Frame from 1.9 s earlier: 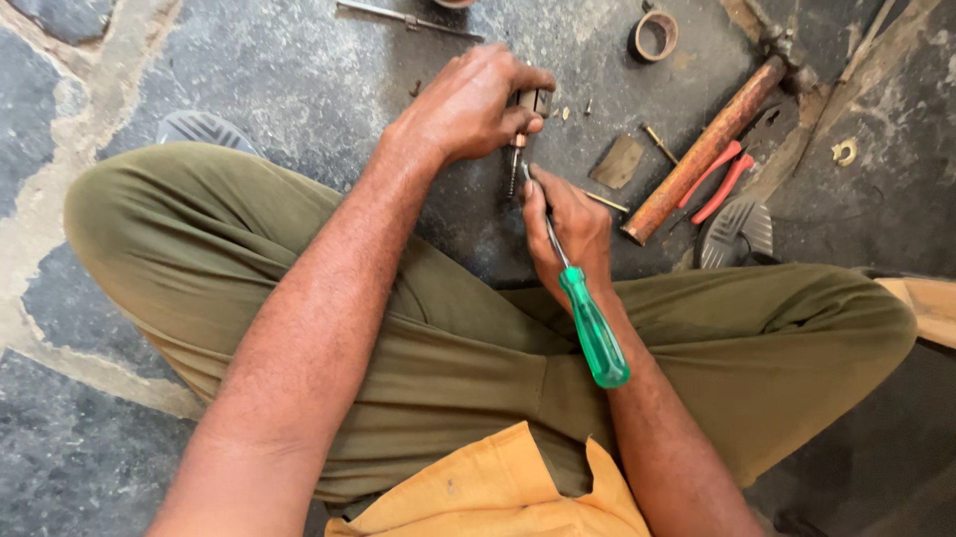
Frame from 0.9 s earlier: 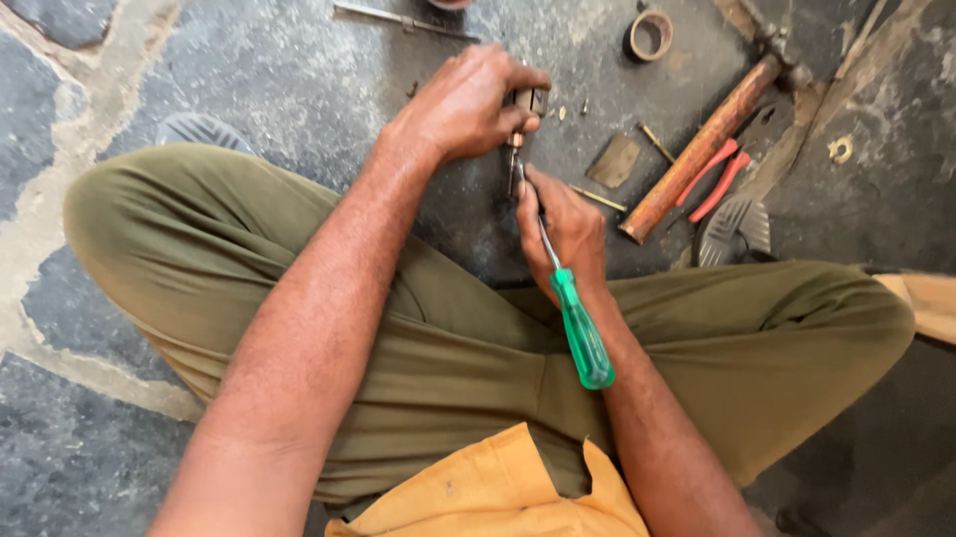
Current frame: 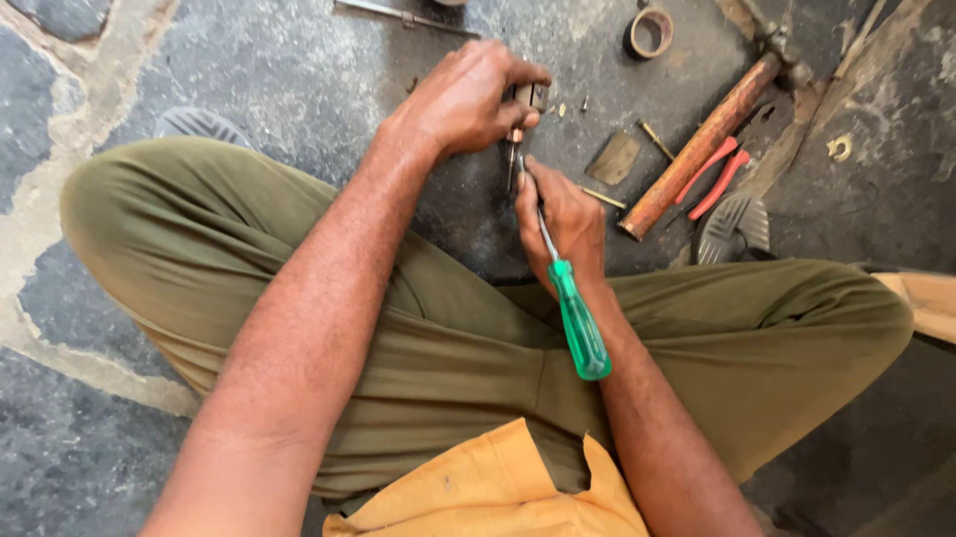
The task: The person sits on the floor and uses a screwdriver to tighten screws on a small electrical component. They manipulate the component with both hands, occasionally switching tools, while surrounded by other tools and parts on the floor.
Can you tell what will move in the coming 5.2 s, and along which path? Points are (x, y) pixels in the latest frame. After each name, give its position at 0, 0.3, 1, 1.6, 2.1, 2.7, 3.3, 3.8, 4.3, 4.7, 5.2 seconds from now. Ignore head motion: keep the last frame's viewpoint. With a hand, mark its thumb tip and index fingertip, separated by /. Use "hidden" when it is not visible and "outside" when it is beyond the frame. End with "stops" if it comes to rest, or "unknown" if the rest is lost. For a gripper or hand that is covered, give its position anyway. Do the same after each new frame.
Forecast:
green-handled screwdriver: (562, 274) (560, 273) (565, 271) (562, 274) (548, 281) (548, 282) (552, 279) (569, 279) (583, 278) (575, 278) (561, 279)
left hand: (529, 111)/(543, 75) (529, 113)/(541, 78) (531, 111)/(545, 73) (531, 112)/(543, 74) (536, 114)/(548, 73) (533, 112)/(546, 74) (533, 108)/(546, 72) (537, 105)/(548, 68) (536, 111)/(542, 72) (544, 118)/(546, 74) (554, 119)/(554, 72)
right hand: (526, 185)/(529, 164) (525, 183)/(528, 162) (528, 179)/(529, 162) (528, 181)/(530, 162) (522, 188)/(527, 165) (523, 183)/(527, 162) (525, 182)/(528, 163) (529, 194)/(529, 181) (545, 181)/(544, 161) (540, 182)/(541, 158) (531, 189)/(532, 170)

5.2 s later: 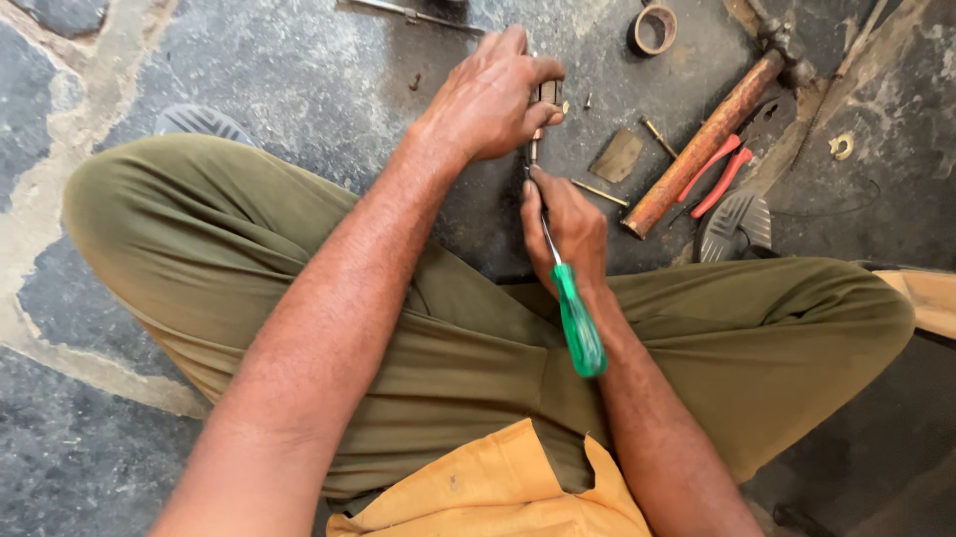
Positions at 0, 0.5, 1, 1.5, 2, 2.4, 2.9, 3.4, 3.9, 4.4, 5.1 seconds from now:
green-handled screwdriver: (563, 277) (574, 279) (574, 275) (571, 276) (571, 275) (572, 275) (572, 278) (567, 277) (566, 280) (650, 255) (565, 155)
small motor armature with shaft: (541, 118) (543, 118) (541, 120) (538, 118) (536, 118) (538, 115) (539, 116) (540, 116) (537, 115) (523, 103) (495, 51)
left hand: (556, 116)/(556, 70) (556, 118)/(561, 71) (556, 120)/(558, 74) (554, 118)/(556, 74) (553, 118)/(557, 74) (552, 117)/(556, 71) (554, 118)/(554, 70) (556, 118)/(556, 69) (554, 117)/(552, 70) (539, 102)/(534, 63) (501, 28)/outside
right hand: (533, 187)/(534, 168) (551, 183)/(552, 161) (544, 182)/(546, 161) (540, 180)/(542, 160) (540, 179)/(542, 159) (539, 179)/(541, 159) (541, 180)/(543, 160) (538, 180)/(543, 160) (537, 180)/(541, 160) (561, 178)/(560, 164) (523, 153)/(522, 143)

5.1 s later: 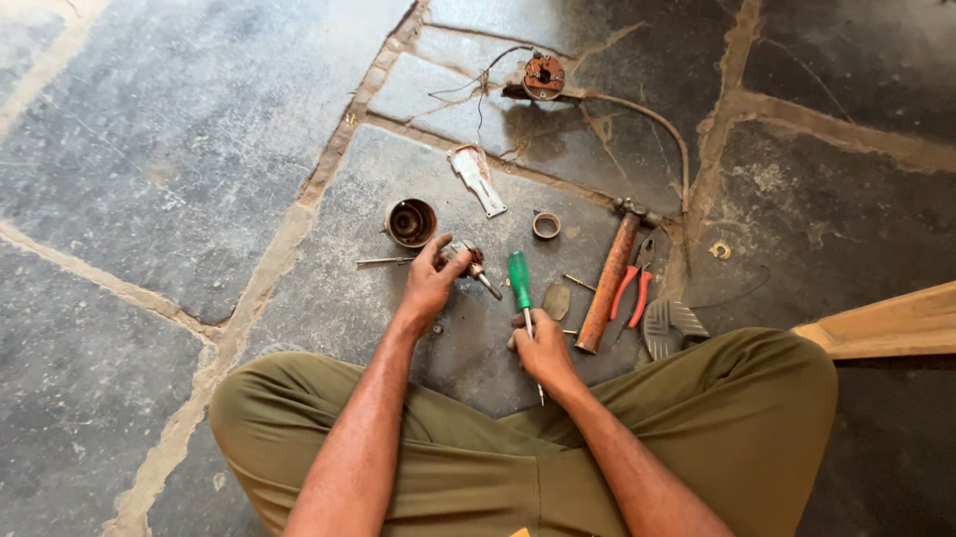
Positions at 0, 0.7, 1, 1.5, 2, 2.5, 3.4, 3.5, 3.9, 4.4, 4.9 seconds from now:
green-handled screwdriver: (527, 313) (478, 343) stops
small motor armature with shaft: (472, 265) (471, 237) (493, 240) (492, 249) (488, 226) (489, 252) (509, 257) (511, 257) (512, 255) (506, 254) (494, 262)
brown piece of sandpaper: (556, 300) (569, 293) (575, 290) (555, 321) (530, 239) (507, 247) (516, 264) (521, 264) (518, 268) (501, 260) (506, 265)
left hand: (470, 252)/(452, 233) (471, 231)/(454, 202) (500, 244)/(478, 196) (513, 240)/(485, 213) (474, 183)/(482, 197) (451, 193)/(472, 225) (476, 194)/(499, 225) (477, 190)/(501, 226) (473, 189)/(497, 224) (467, 193)/(494, 228) (451, 206)/(476, 235)
right hand: (519, 328)/(517, 321) (554, 300)/(550, 282) (570, 266)/(563, 251) (546, 292)/(542, 281) (517, 249)/(522, 236) (517, 279)/(523, 266) (540, 286)/(545, 280) (541, 280)/(547, 276) (542, 288)/(549, 283) (530, 283)/(533, 274) (522, 291)/(527, 280)

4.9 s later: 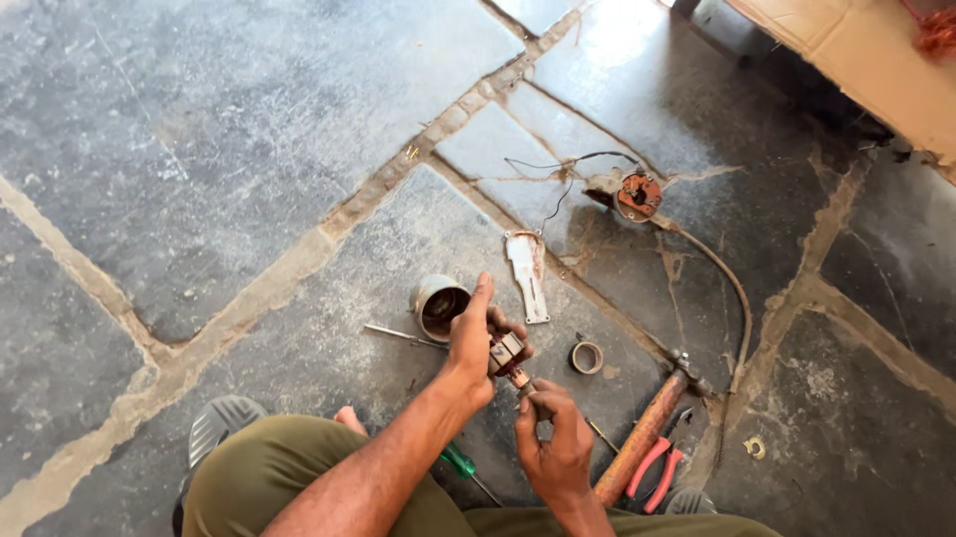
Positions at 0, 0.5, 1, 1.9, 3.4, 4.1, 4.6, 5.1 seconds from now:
small motor armature with shaft: (506, 357) (516, 367) (521, 370) (499, 356) (513, 370) (518, 374) (521, 374) (516, 366)
left hand: (482, 277)/(496, 318) (502, 282)/(512, 328) (509, 287)/(517, 330) (480, 278)/(490, 315) (499, 284)/(508, 324) (506, 289)/(515, 328) (508, 293)/(517, 332) (500, 291)/(511, 330)
right hand: (526, 400)/(537, 392) (540, 398)/(538, 400) (542, 399)/(545, 402) (519, 391)/(519, 385) (538, 398)/(539, 400) (536, 407)/(546, 410) (544, 402)/(548, 406) (538, 398)/(546, 401)

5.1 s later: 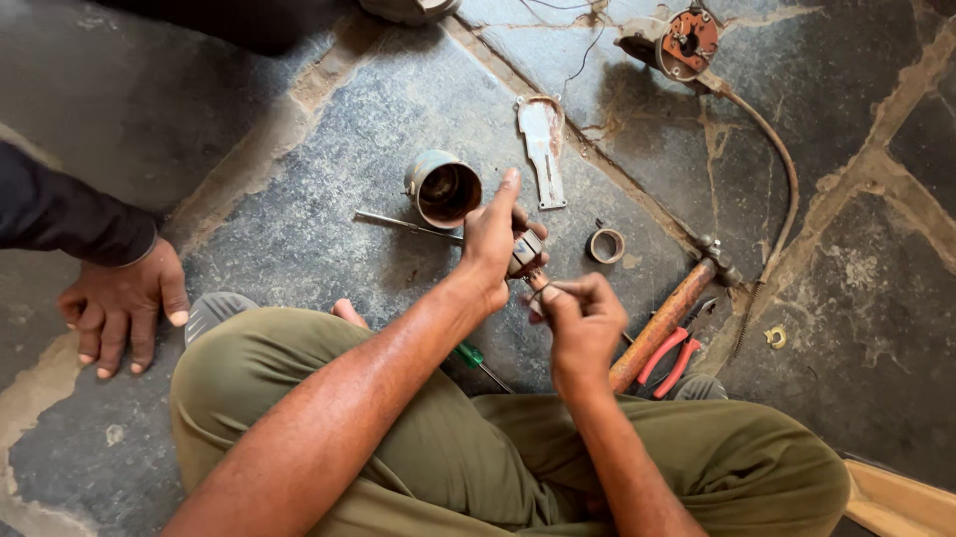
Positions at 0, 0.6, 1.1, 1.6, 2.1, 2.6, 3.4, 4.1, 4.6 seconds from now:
small motor armature with shaft: (526, 257) (524, 260) (522, 256) (518, 257) (511, 245) (515, 245) (528, 255) (517, 238) (509, 234)
left hand: (509, 174)/(521, 219) (512, 173)/(521, 216) (509, 167)/(517, 213) (507, 166)/(515, 212) (497, 152)/(506, 197) (506, 154)/(517, 199) (538, 161)/(538, 207) (510, 140)/(517, 183) (494, 131)/(499, 180)

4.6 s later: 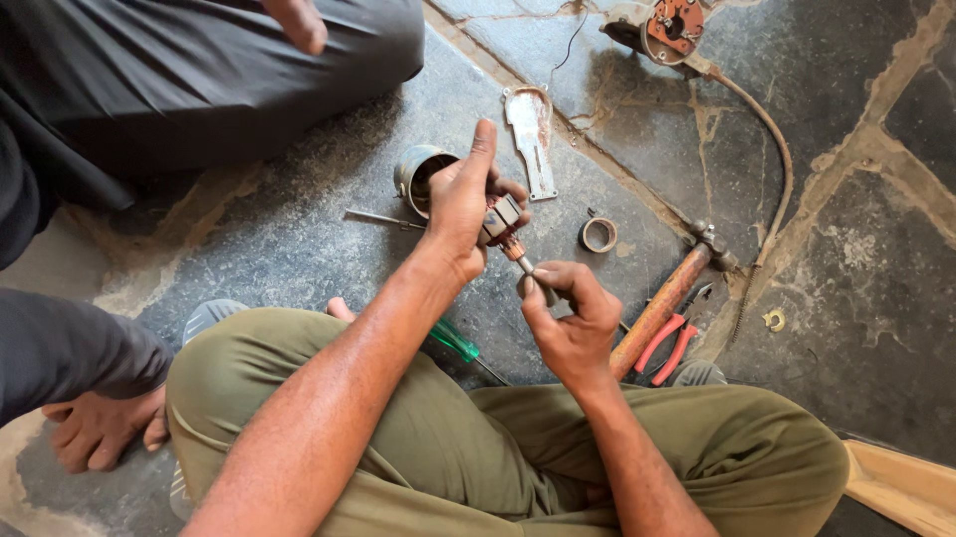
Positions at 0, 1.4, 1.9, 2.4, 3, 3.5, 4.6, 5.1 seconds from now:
small motor armature with shaft: (502, 227) (542, 225) (519, 216) (534, 222) (534, 226) (528, 225) (535, 224) (522, 228)
brown piece of sandpaper: (541, 289) (551, 271) (545, 266) (547, 266) (550, 266) (543, 268) (552, 272) (538, 276)
left hand: (483, 125)/(490, 173) (544, 211)/(545, 183) (525, 188)/(527, 195) (556, 198)/(552, 196) (551, 206)/(546, 213) (542, 205)/(536, 208) (549, 206)/(546, 207) (539, 204)/(535, 208)
right hand: (533, 283)/(543, 278) (565, 255)/(559, 255) (537, 259)/(545, 249) (542, 234)/(528, 241) (566, 250)/(541, 246) (549, 252)/(533, 263) (553, 258)/(537, 262) (546, 257)/(527, 261)

